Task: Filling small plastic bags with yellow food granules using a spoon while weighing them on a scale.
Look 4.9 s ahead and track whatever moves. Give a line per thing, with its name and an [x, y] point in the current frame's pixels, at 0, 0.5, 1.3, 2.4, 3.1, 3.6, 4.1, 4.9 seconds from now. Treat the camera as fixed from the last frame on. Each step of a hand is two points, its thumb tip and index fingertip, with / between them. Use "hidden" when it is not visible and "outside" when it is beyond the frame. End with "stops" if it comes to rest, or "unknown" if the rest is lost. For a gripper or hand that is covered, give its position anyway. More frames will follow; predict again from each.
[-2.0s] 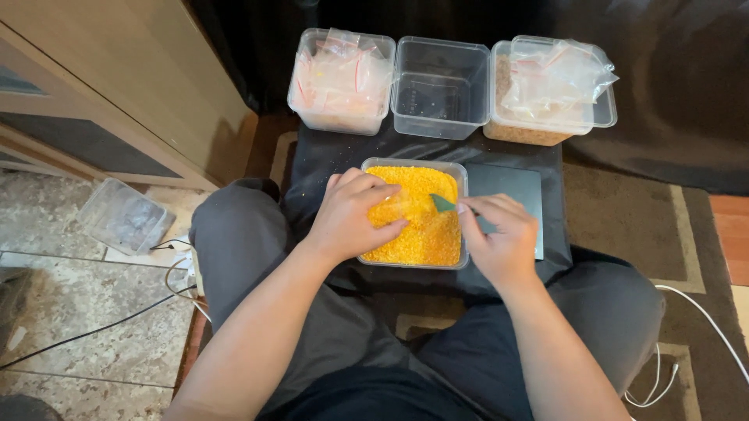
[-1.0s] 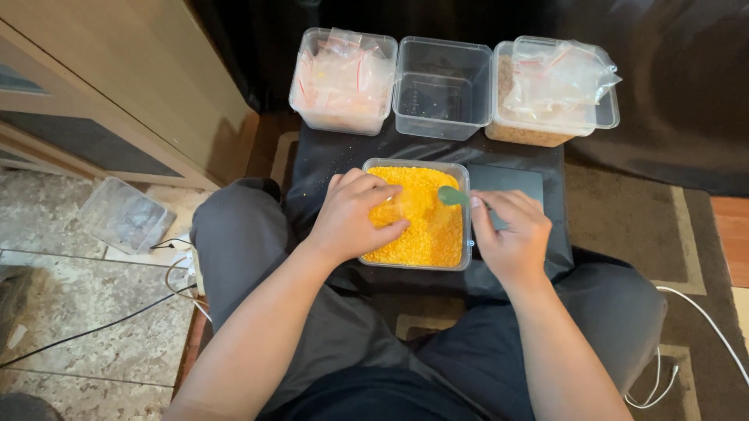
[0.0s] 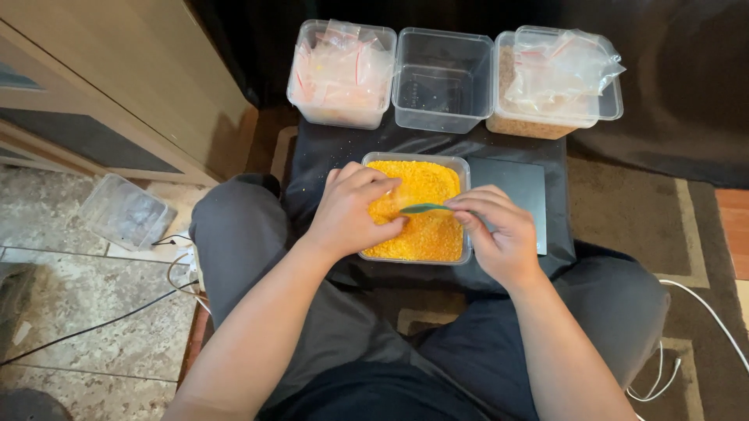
green plastic spoon: [440, 207] [458, 197] [469, 187] [457, 201] [466, 191] [466, 191] [464, 191] [460, 202]
left hand: [406, 221]/[400, 183] [407, 222]/[401, 183] [404, 208]/[396, 209] [400, 226]/[402, 178] [391, 194]/[404, 182] [400, 202]/[413, 178] [386, 186]/[398, 168] [377, 212]/[384, 178]
right hand: [456, 207]/[448, 207] [484, 195]/[474, 197] [495, 184]/[487, 186] [464, 196]/[461, 197] [481, 189]/[476, 190] [482, 187]/[476, 188] [481, 188]/[476, 188] [471, 194]/[466, 202]

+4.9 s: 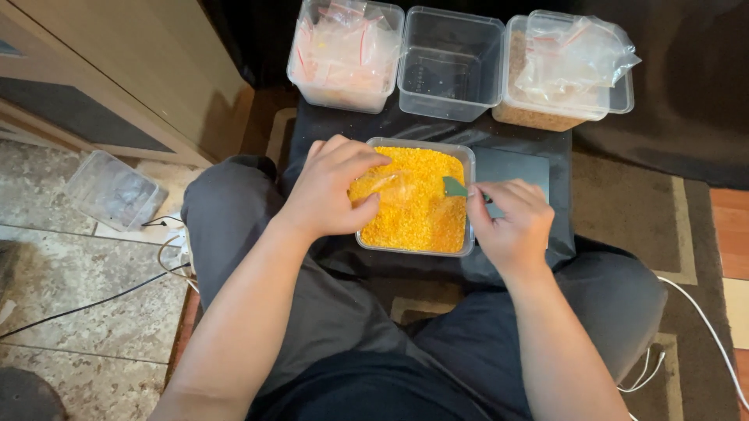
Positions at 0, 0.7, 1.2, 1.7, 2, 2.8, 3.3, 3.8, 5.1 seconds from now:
green plastic spoon: [465, 192] [460, 189] [478, 177] [473, 176] [473, 178] [472, 178] [428, 197] [422, 205] [461, 184]
left hand: [379, 200]/[388, 165] [382, 212]/[388, 173] [380, 212]/[384, 170] [376, 192]/[385, 176] [370, 209]/[384, 175] [371, 202]/[382, 173] [375, 195]/[383, 171] [375, 193]/[382, 172] [390, 200]/[384, 189]
right hand: [476, 184]/[471, 192] [472, 181]/[463, 185] [501, 174]/[491, 173] [497, 173]/[489, 173] [496, 174]/[486, 174] [496, 174]/[488, 174] [441, 202]/[437, 200] [432, 212]/[430, 210] [478, 187]/[474, 188]

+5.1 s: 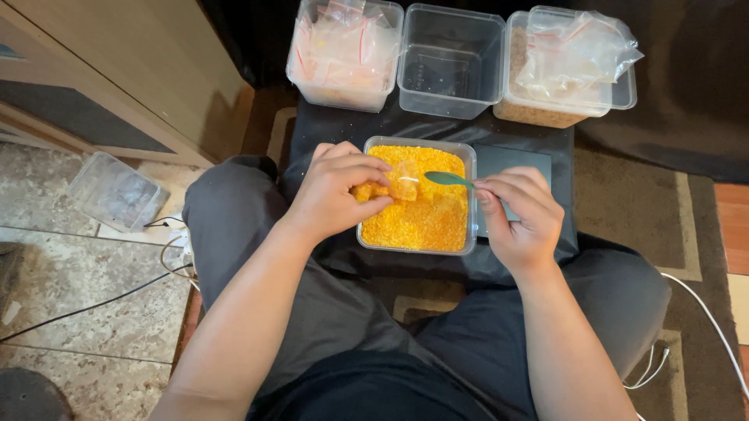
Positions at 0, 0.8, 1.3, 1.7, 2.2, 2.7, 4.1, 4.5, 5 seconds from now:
green plastic spoon: [462, 182] [465, 178] [434, 178] [464, 168] [465, 168] [465, 168] [465, 168] [464, 162] [446, 183]
small clear zip bag of yellow granules: [389, 186] [389, 187] [388, 189] [390, 185] [391, 181] [393, 171] [384, 170] [370, 159] [352, 150]
left hand: [390, 199]/[384, 188] [391, 200]/[395, 178] [393, 200]/[402, 172] [395, 202]/[399, 166] [393, 196]/[398, 163] [394, 184]/[400, 145] [397, 186]/[397, 138] [387, 175]/[364, 113] [372, 155]/[351, 103]
right hand: [479, 185]/[475, 187] [483, 181]/[478, 180] [445, 193]/[443, 187] [482, 176]/[480, 175] [484, 175]/[480, 173] [485, 175]/[481, 171] [484, 175]/[477, 174] [473, 182]/[472, 168] [459, 188]/[451, 186]

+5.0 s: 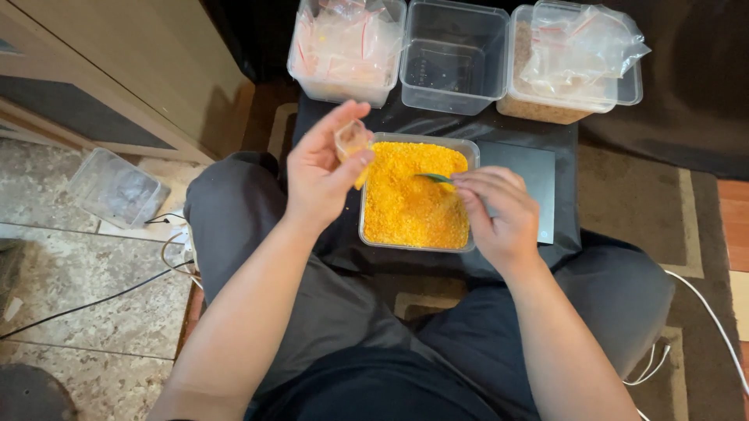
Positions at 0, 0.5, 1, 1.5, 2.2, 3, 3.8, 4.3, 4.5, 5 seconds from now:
green plastic spoon: [448, 180] [463, 188] [462, 192] stops
small clear zip bag of yellow granules: [353, 147] [344, 151] [399, 193] [448, 205] [496, 189] [504, 186] [516, 181] stops
left hand: [374, 152]/[353, 99] [367, 150]/[357, 103] [420, 203]/[430, 177] [403, 210]/[401, 134] [353, 218]/[323, 129] [368, 255]/[346, 148] [355, 204]/[349, 151] [332, 161]/[356, 143] [319, 172]/[317, 140] [365, 172]/[347, 142]
right hand: [462, 186]/[454, 184] [478, 174]/[469, 184] [409, 243]/[440, 180] [430, 213]/[438, 202] [467, 194]/[482, 176] [472, 190]/[489, 169] [485, 187]/[500, 167] [481, 185]/[492, 173] [477, 190]/[492, 169] [484, 189]/[495, 168]

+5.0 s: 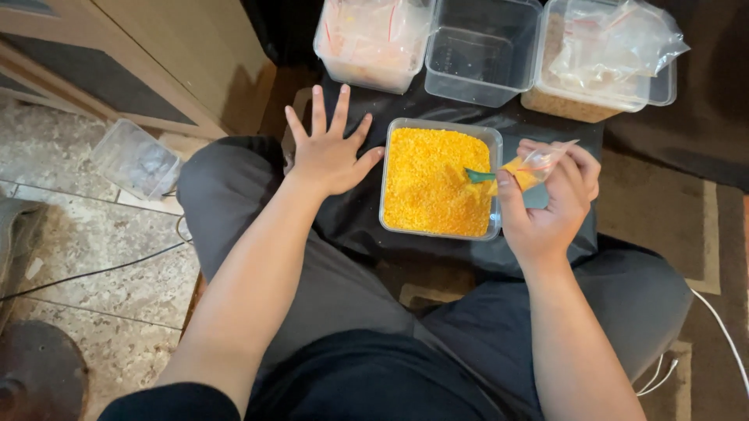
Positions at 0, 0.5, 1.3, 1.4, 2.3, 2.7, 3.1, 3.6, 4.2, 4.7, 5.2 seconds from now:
left hand: [383, 150]/[366, 121] [381, 135]/[375, 101] [385, 133]/[376, 96] [384, 132]/[372, 99] [351, 137]/[336, 109] [451, 182]/[438, 183] [417, 137]/[418, 136] [337, 33]/[317, 2] [327, 53]/[324, 27] [442, 78]/[441, 68] [445, 77]/[443, 77]
right hand: [504, 170]/[517, 150] [504, 166]/[517, 155] [502, 166]/[514, 155] [504, 167]/[516, 156] [504, 170]/[519, 151] [507, 167]/[520, 148] [499, 172]/[512, 154] [496, 169]/[504, 161] [496, 168]/[506, 158] [505, 165]/[514, 161] [508, 174]/[522, 160]

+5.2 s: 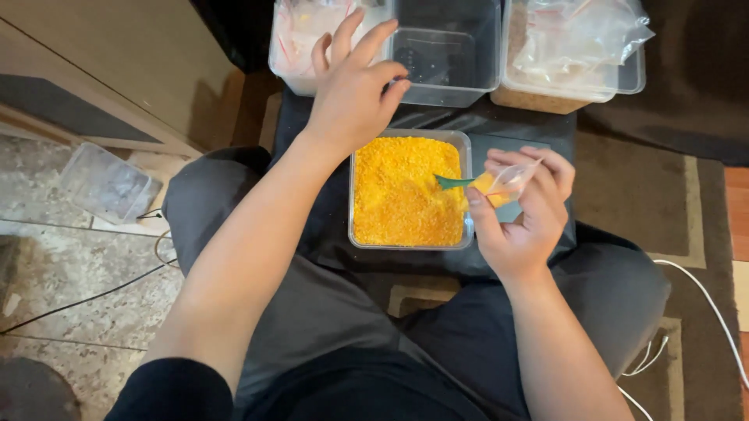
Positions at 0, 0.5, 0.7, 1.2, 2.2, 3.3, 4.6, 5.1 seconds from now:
green plastic spoon: [456, 182] [456, 182] [456, 182] [456, 182] [424, 201] [444, 183] [421, 149] [468, 153]
small clear zip bag of yellow granules: [503, 182] [422, 230] [414, 228] [339, 185] [303, 158] [306, 154] [318, 154] [315, 153]
left hand: [406, 81]/[404, 81] [434, 263]/[461, 201] [424, 285]/[447, 186] [363, 213]/[363, 169] [307, 149]/[323, 127] [307, 146]/[324, 127] [319, 146]/[335, 130] [317, 147]/[333, 130]
right hand: [473, 186]/[487, 169] [413, 255]/[421, 235] [395, 242]/[404, 224] [451, 213]/[459, 184] [421, 211]/[423, 214] [447, 184]/[446, 187] [426, 158]/[421, 157] [476, 161]/[471, 160]

